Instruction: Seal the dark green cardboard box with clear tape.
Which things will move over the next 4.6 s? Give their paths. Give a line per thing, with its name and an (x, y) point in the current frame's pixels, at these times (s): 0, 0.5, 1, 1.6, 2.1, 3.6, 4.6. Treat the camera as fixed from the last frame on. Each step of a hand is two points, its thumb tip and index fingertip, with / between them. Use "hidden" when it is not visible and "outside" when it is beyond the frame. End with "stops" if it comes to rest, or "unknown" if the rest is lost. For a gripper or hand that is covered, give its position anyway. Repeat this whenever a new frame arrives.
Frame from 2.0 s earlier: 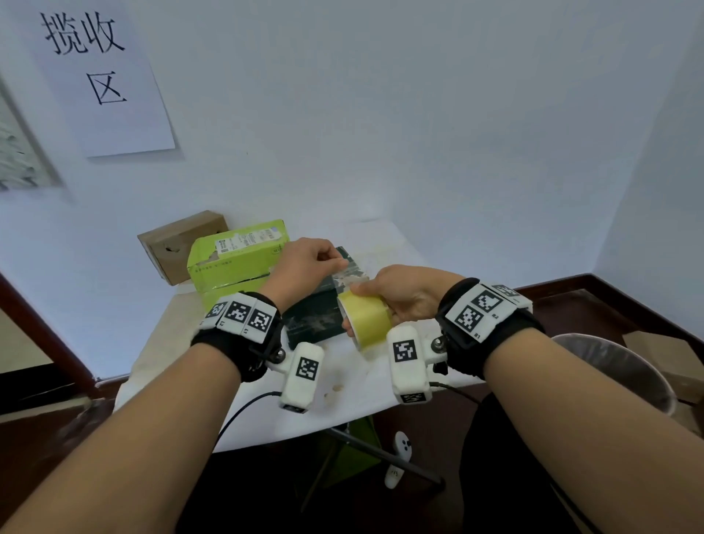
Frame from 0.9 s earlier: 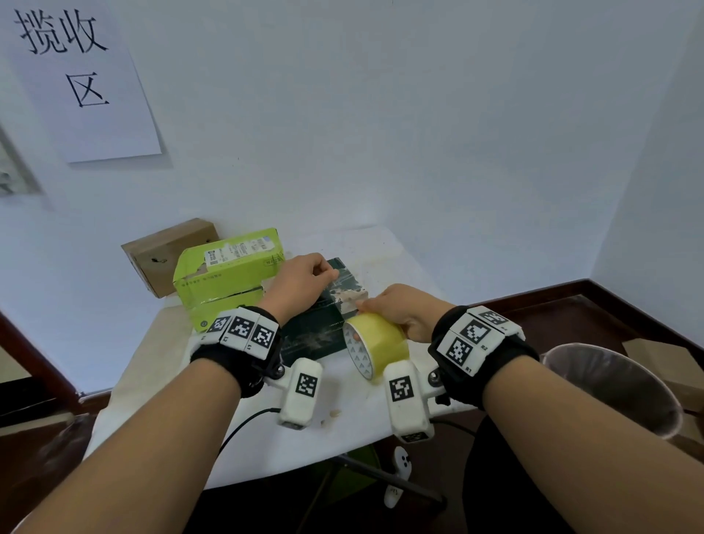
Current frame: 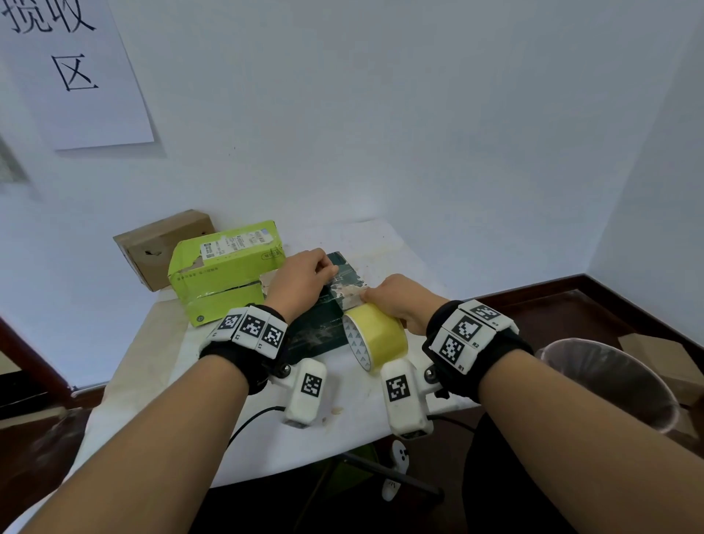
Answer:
yellowish roll of clear tape: (374, 337) (373, 338) (371, 339) (370, 340) (371, 341) (363, 343) (373, 357)
left hand: (335, 263)/(329, 272) (336, 264)/(329, 271) (337, 266)/(330, 273) (336, 271)/(323, 266) (323, 273)/(338, 274) (314, 298)/(348, 282) (336, 297)/(349, 285)
right hand: (363, 292)/(370, 302) (362, 292)/(369, 306) (362, 293)/(369, 307) (360, 292)/(367, 308) (361, 295)/(368, 307) (351, 303)/(357, 318) (365, 319)/(362, 328)

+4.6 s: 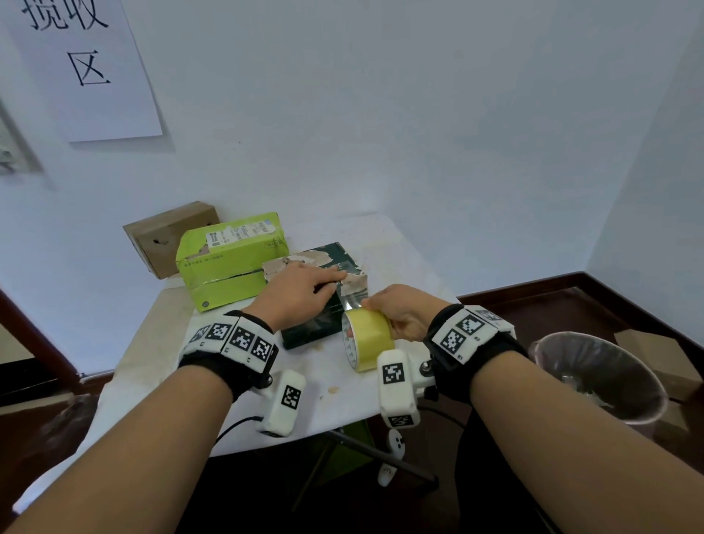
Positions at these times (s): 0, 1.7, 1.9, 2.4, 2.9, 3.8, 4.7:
dark green cardboard box: (319, 292) (319, 292) (318, 286) (317, 285) (314, 284) (318, 275) (318, 275)
yellowish roll of clear tape: (367, 338) (357, 328) (357, 328) (357, 328) (357, 328) (357, 328) (316, 337)
red-handled scissors: hidden (397, 297) (396, 305) (379, 243) (350, 238) (343, 253) (342, 256)
left hand: (334, 283)/(346, 273) (356, 289)/(342, 276) (353, 292)/(343, 278) (344, 296)/(339, 280) (326, 263)/(323, 263) (316, 290)/(320, 306) (331, 301)/(332, 314)
right hand: (361, 303)/(357, 311) (408, 295)/(403, 289) (402, 308)/(399, 300) (381, 254)/(383, 249) (345, 244)/(348, 249) (336, 260)/(347, 262) (339, 261)/(352, 262)

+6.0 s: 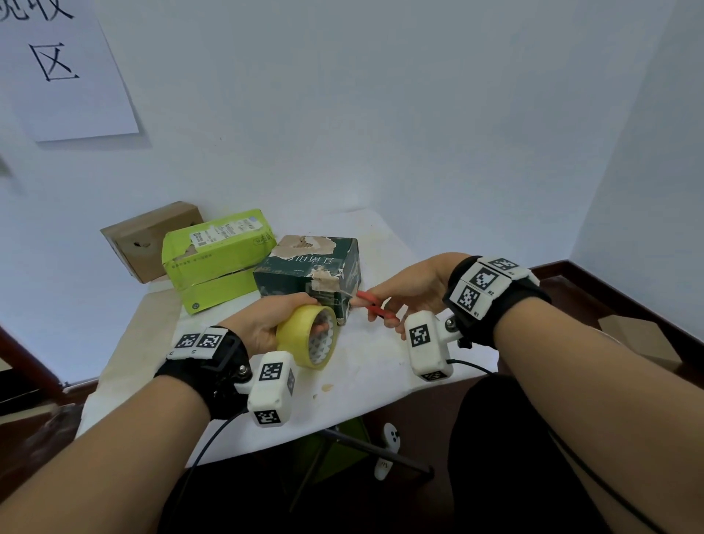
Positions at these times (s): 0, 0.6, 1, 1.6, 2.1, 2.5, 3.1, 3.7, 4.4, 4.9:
yellowish roll of clear tape: (307, 336) (299, 334) (300, 332) (300, 333) (297, 342) (293, 344) (295, 343) (289, 344) (249, 348) (235, 328)
red-handled scissors: (365, 298) (341, 298) (335, 297) (334, 301) (340, 308) (391, 304) (378, 306) (356, 313) stops
left hand: (317, 302)/(324, 311) (317, 303)/(322, 312) (317, 303)/(322, 313) (317, 304)/(321, 312) (316, 311)/(320, 317) (313, 311)/(318, 316) (314, 310)/(317, 315) (315, 311)/(320, 316) (285, 310)/(284, 316) (279, 294)/(274, 300)
right hand: (348, 307)/(373, 320) (349, 308)/(350, 316) (340, 312)/(347, 314) (342, 313)/(347, 320) (331, 323)/(356, 329) (388, 318)/(405, 324) (381, 314)/(392, 308) (303, 278)/(307, 269) (310, 305)/(313, 271) (313, 299)/(299, 266)

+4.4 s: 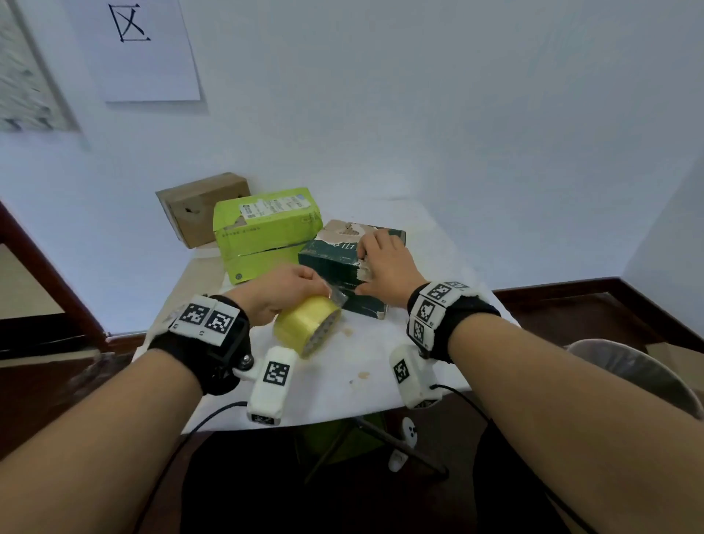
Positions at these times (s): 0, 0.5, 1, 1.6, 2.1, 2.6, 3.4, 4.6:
dark green cardboard box: (351, 261) (351, 261) (351, 261) (351, 261) (366, 269) (359, 272) stops
yellowish roll of clear tape: (307, 325) (296, 306) (295, 304) (294, 305) (292, 299) (290, 307) (290, 308) (295, 285)
left hand: (330, 292)/(329, 297) (325, 274)/(322, 280) (320, 276)/(315, 281) (319, 279)/(315, 283) (321, 273)/(317, 279) (317, 284)/(314, 289) (316, 285)/(313, 288) (314, 244)/(311, 250)
right hand: (353, 290)/(360, 255) (359, 284)/(348, 248) (383, 244)/(395, 233) (411, 258)/(389, 232) (403, 272)/(393, 254) (346, 289)/(349, 262) (334, 288)/(348, 261) (339, 248)/(350, 267)

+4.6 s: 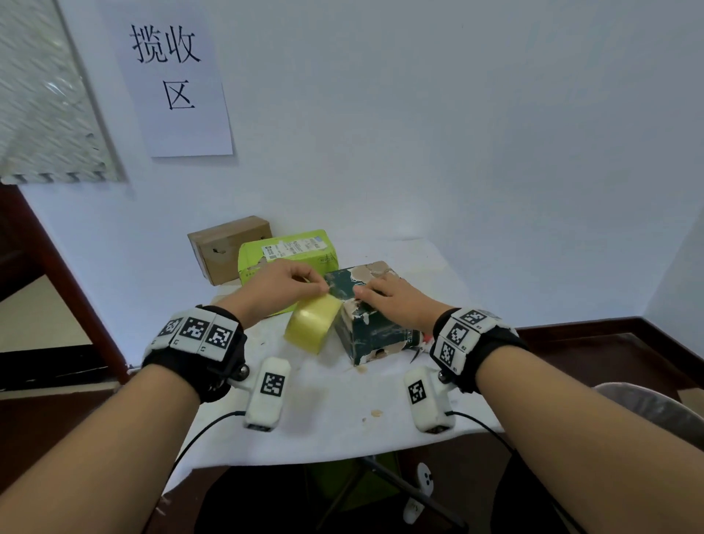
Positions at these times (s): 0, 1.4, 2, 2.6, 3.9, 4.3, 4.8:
yellowish roll of clear tape: (312, 323) (401, 295) (401, 342) (396, 368) (386, 351) stops
left hand: (331, 285)/(327, 290) (382, 254)/(380, 262) (377, 284)/(371, 288) (354, 285)/(349, 291) stops
right hand: (353, 288)/(363, 306) (372, 249)/(390, 267) (375, 298)/(389, 314) (372, 324)/(387, 337) (373, 308)/(380, 322) stops

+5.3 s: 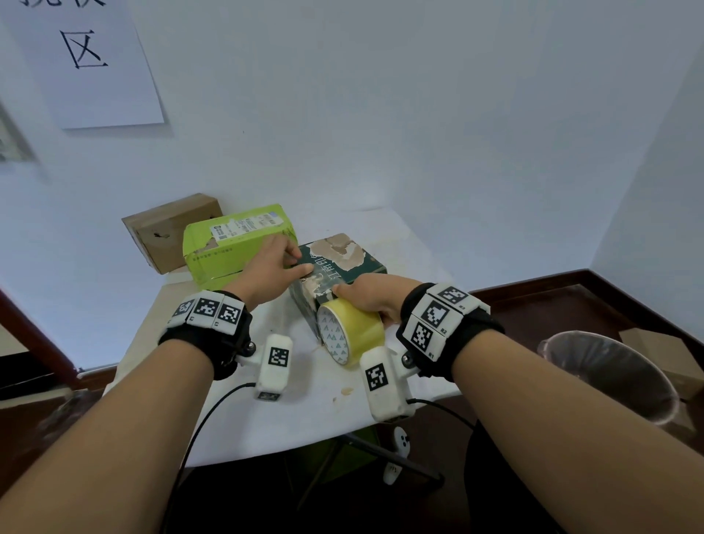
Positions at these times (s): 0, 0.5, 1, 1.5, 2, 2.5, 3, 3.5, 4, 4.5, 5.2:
yellowish roll of clear tape: (350, 330) (350, 332) (349, 332) (349, 329) (351, 330) (352, 336) (357, 351) (355, 353) (354, 352) (350, 345) (350, 345)
left hand: (311, 265)/(300, 259) (290, 271)/(317, 274) (316, 309)/(320, 279) (316, 302)/(321, 278) (315, 303)/(323, 280) (314, 305)/(322, 280) (314, 305)/(322, 281) (326, 287)/(322, 284) (335, 290)/(315, 283) stops
right hand: (337, 287)/(345, 307) (337, 288)/(348, 303) (331, 282)/(347, 300) (332, 277)/(347, 303) (343, 297)/(337, 303) (345, 306)/(340, 317) (345, 313)/(345, 324) (344, 319)/(346, 324) (344, 315)/(347, 322) (386, 295)/(388, 312) (401, 308)/(402, 296)

